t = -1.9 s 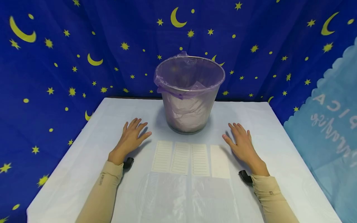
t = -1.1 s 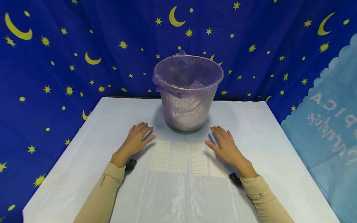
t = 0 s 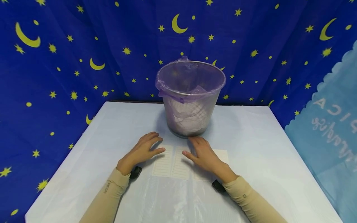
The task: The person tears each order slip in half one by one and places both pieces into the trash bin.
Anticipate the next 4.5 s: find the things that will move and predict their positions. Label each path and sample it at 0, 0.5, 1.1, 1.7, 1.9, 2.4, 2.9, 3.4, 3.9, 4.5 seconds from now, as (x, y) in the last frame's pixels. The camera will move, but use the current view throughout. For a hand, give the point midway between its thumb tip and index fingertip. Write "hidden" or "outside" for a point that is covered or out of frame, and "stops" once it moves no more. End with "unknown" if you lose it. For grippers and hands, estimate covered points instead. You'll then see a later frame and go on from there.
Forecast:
white lined order slip: (163, 161) (163, 161) (163, 161) (163, 161) (163, 161) (163, 161) (160, 161) (161, 155) (167, 146) (169, 146)
right hand: (184, 145) (176, 147) (170, 149) (167, 151) (167, 152) (166, 148) (166, 152) (168, 148) (173, 144) (174, 148)

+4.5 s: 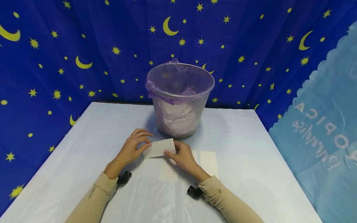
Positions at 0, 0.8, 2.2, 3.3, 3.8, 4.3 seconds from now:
white lined order slip: (160, 148) (171, 155) (180, 152) (183, 132) (187, 123) (188, 112)
left hand: (149, 146) (165, 149) (178, 144) (180, 125) (183, 114) (185, 102)
right hand: (165, 149) (175, 148) (180, 144) (183, 125) (186, 114) (188, 103)

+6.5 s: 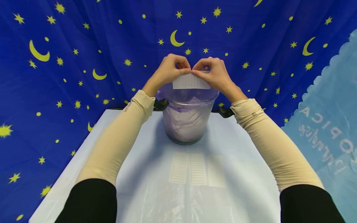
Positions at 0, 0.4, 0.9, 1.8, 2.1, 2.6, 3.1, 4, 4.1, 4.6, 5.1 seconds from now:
white lined order slip: (191, 81) (191, 81) (190, 82) (191, 81) (182, 91) (182, 89) (172, 80) hidden hidden hidden hidden
half of a white order slip: hidden hidden hidden hidden (199, 86) (207, 81) (214, 79) hidden hidden hidden hidden
left hand: (188, 71) (188, 71) (188, 73) (188, 80) (186, 82) (188, 79) (175, 68) (168, 71) (163, 71) (150, 73) (150, 87)
right hand: (191, 70) (190, 71) (191, 71) (189, 72) (189, 74) (201, 68) (208, 66) (214, 70) (219, 70) (230, 73) (232, 85)

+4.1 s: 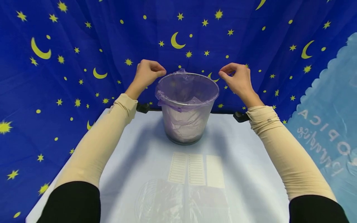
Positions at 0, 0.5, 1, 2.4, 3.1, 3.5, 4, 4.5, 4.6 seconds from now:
left hand: (164, 71) (151, 73) (150, 87) (154, 113) (154, 121) (155, 127) (155, 134) stops
right hand: (219, 71) (231, 74) (232, 86) (226, 117) (224, 127) (223, 133) (225, 140) stops

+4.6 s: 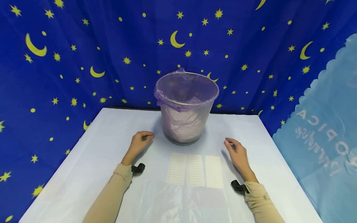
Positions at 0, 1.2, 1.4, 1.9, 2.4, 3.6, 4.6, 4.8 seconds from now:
white lined order slip: (177, 168) (177, 168) (177, 168) (175, 169) (173, 167) (184, 161) (192, 165) (194, 164)
left hand: (152, 136) (174, 154) (174, 157) (174, 159) (172, 155) (177, 151) (182, 155) (183, 156)
right hand: (225, 140) (212, 146) (212, 146) (212, 146) (212, 146) (200, 158) (197, 165) (198, 166)

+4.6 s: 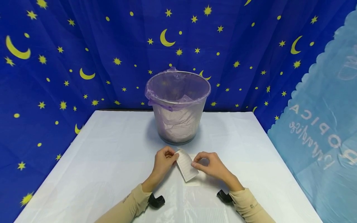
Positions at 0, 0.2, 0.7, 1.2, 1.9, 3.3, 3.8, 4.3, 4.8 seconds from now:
white lined order slip: (186, 165) (188, 164) (191, 159) (190, 158) (187, 169) (188, 163) (187, 151) (187, 145) (186, 137)
left hand: (176, 155) (176, 156) (178, 158) (176, 154) (184, 159) (187, 154) (186, 142) (186, 136) (185, 128)
right hand: (191, 165) (193, 166) (197, 154) (196, 156) (192, 165) (188, 155) (187, 143) (187, 137) (187, 130)

